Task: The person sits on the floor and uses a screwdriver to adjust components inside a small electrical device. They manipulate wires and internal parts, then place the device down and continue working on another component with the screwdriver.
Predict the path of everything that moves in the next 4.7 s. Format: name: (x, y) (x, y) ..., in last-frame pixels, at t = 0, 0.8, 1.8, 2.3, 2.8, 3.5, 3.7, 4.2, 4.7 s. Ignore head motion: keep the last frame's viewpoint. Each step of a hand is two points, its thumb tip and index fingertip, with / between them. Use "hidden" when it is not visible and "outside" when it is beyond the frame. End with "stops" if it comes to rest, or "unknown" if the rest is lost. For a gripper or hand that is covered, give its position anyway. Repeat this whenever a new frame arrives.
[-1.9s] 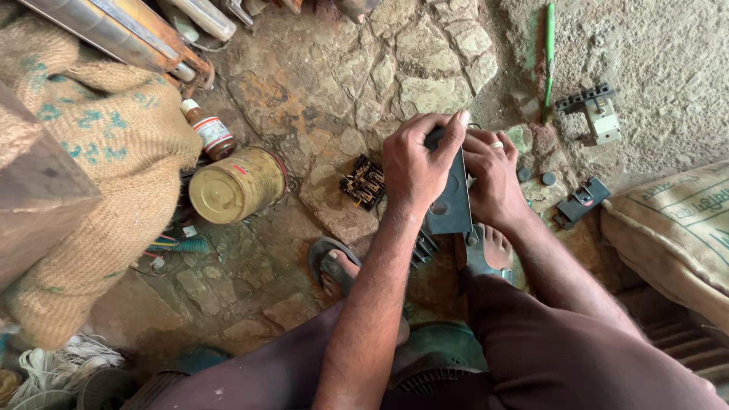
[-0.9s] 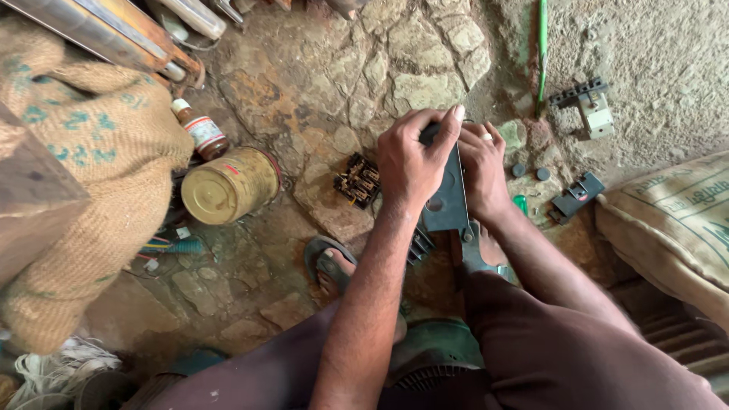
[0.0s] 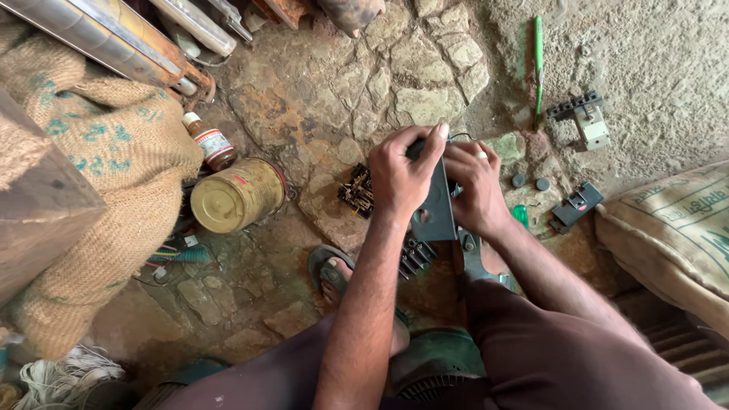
dark metal switch box: (434, 199) (427, 186) (426, 188) (425, 186) (427, 186) (428, 189) (427, 188) (431, 189) (433, 189)
dark metal pliers: hidden (494, 219) (444, 195) (445, 193) (445, 186) (451, 188) (449, 185) (450, 183) (452, 189)
left hand: (441, 128)/(436, 137) (416, 133)/(414, 151) (422, 132)/(419, 147) (424, 129)/(421, 144) (424, 129)/(420, 151) (415, 124)/(428, 132) (411, 127)/(427, 134) (419, 125)/(432, 128) (428, 124)/(439, 129)
right hand: (422, 194)/(427, 163) (483, 185)/(483, 179) (444, 174)/(452, 179) (447, 163)/(455, 177) (446, 178)/(448, 169) (453, 169)/(460, 179) (453, 164)/(458, 178) (451, 163)/(456, 175) (453, 179)/(458, 175)

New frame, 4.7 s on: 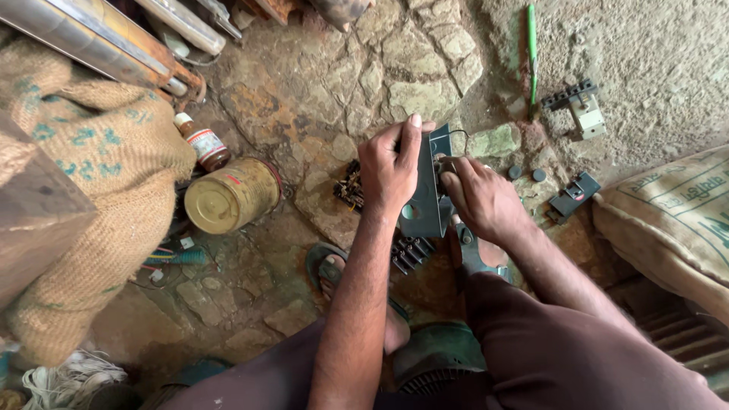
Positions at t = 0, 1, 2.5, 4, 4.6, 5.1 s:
dark metal pliers: (445, 182) hidden (466, 180) (467, 187) (466, 181) (466, 179)
right hand: (445, 172)/(451, 167) (473, 204)/(447, 177) (450, 173)/(472, 173) (448, 178)/(473, 183) (446, 175)/(473, 181) (447, 172)/(471, 177)

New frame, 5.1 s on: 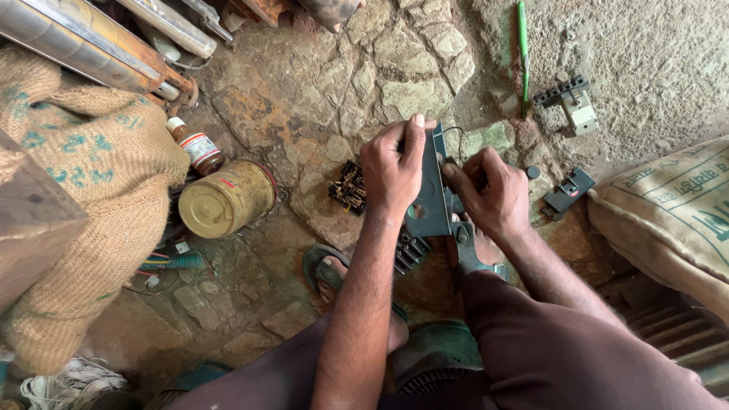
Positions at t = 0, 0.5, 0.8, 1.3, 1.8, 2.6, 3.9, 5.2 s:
right hand: (448, 170)/(473, 175) (449, 168)/(474, 173) (449, 178)/(473, 182) (451, 178)/(476, 182) (452, 173)/(476, 171) (449, 161)/(477, 155) (445, 175)/(470, 163) (435, 169)/(438, 157)

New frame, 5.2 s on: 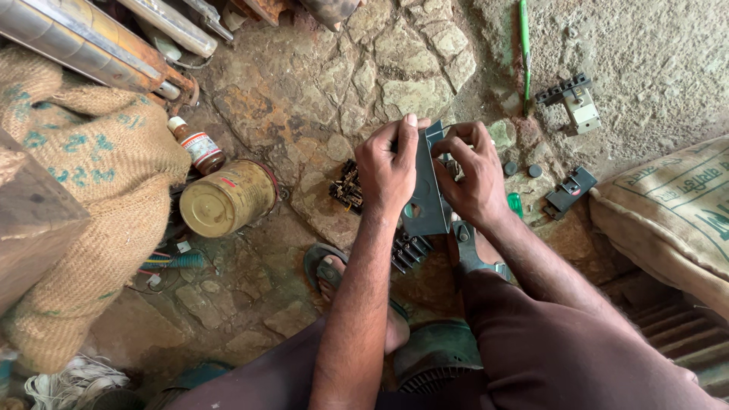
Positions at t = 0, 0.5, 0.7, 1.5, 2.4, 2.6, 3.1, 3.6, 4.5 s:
dark metal switch box: (426, 182) (428, 184) (425, 182) (427, 186) (418, 182) (419, 181) (400, 185) (409, 119) (396, 137)
dark metal pliers: hidden hidden hidden hidden hidden (499, 174) (512, 173) (515, 176) (529, 168)
left hand: (411, 118)/(423, 119) (414, 119)/(425, 121) (410, 121)/(422, 124) (415, 118)/(425, 120) (406, 123)/(418, 124) (400, 126)/(414, 125) (398, 163)/(366, 129) (399, 152)/(406, 126) (357, 163)/(346, 133)
right hand: (436, 168)/(439, 156) (437, 162)/(441, 150) (437, 173)/(443, 162) (427, 166)/(436, 151) (434, 188)/(445, 180) (487, 165)/(498, 157) (499, 168)/(514, 162) (510, 167)/(526, 165) (528, 162)/(541, 162)

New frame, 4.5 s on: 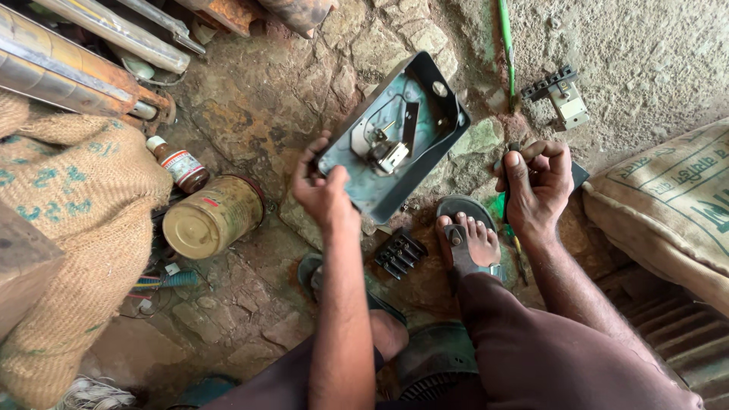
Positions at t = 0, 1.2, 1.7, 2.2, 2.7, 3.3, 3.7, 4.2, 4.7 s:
dark metal switch box: (393, 137) (403, 110) (407, 120) stops
black terminal block: (400, 253) (400, 253) (400, 253) (400, 253) (409, 261) outside outside outside outside
dark metal pliers: (516, 163) (500, 158) (505, 182) stops
small metal terminal clip: hidden hidden hidden hidden (414, 208) (509, 290) (466, 362) outside outside
left hand: (341, 172)/(326, 145) (382, 163)/(363, 141) (386, 155)/(363, 134) (406, 258)/(398, 210) (402, 255)/(399, 219) (403, 319)/(392, 283) outside/(361, 397) outside outside
right hand: (514, 157)/(527, 155) (480, 146)/(487, 142) (433, 202)/(439, 191) (420, 202)/(407, 186) (423, 215)/(425, 202) (534, 321)/(520, 293) outside outside outside

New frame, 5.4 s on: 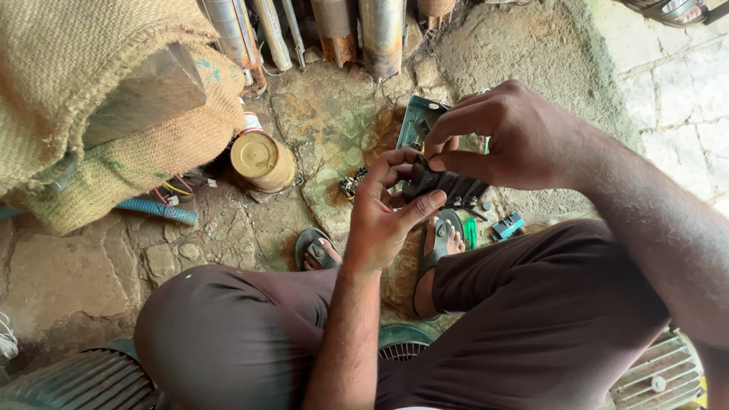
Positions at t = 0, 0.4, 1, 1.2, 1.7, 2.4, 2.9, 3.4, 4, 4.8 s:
black terminal block: (447, 184) (441, 186) (432, 168) (410, 158) (403, 137) (361, 136) (332, 132) (335, 125) (329, 126) (321, 129)
green-handled screwdriver: (470, 237) (470, 237) (470, 237) (470, 237) (473, 217) (560, 118) (498, 181) (495, 177) (490, 178) (483, 181)
small metal terminal clip: hidden hidden (407, 156) (396, 150) (389, 137) (359, 133) (338, 136) (342, 134) (338, 136) (336, 141)
left hand: (440, 194)/(423, 156) (436, 192)/(423, 166) (419, 183)/(406, 162) (406, 169)/(392, 156) (399, 156)/(389, 143) (376, 149)/(358, 139) (358, 152)/(344, 144) (360, 151)/(344, 143) (358, 151)/(340, 144) (355, 155)/(333, 149)
right hand: (434, 163)/(430, 157) (427, 171)/(423, 157) (484, 90)/(477, 70) (515, 125)/(522, 124) (494, 209)/(503, 213) (563, 147)/(544, 105) (503, 208)/(479, 161) (505, 202)/(483, 152) (498, 204)/(480, 154) (485, 194)/(502, 166)

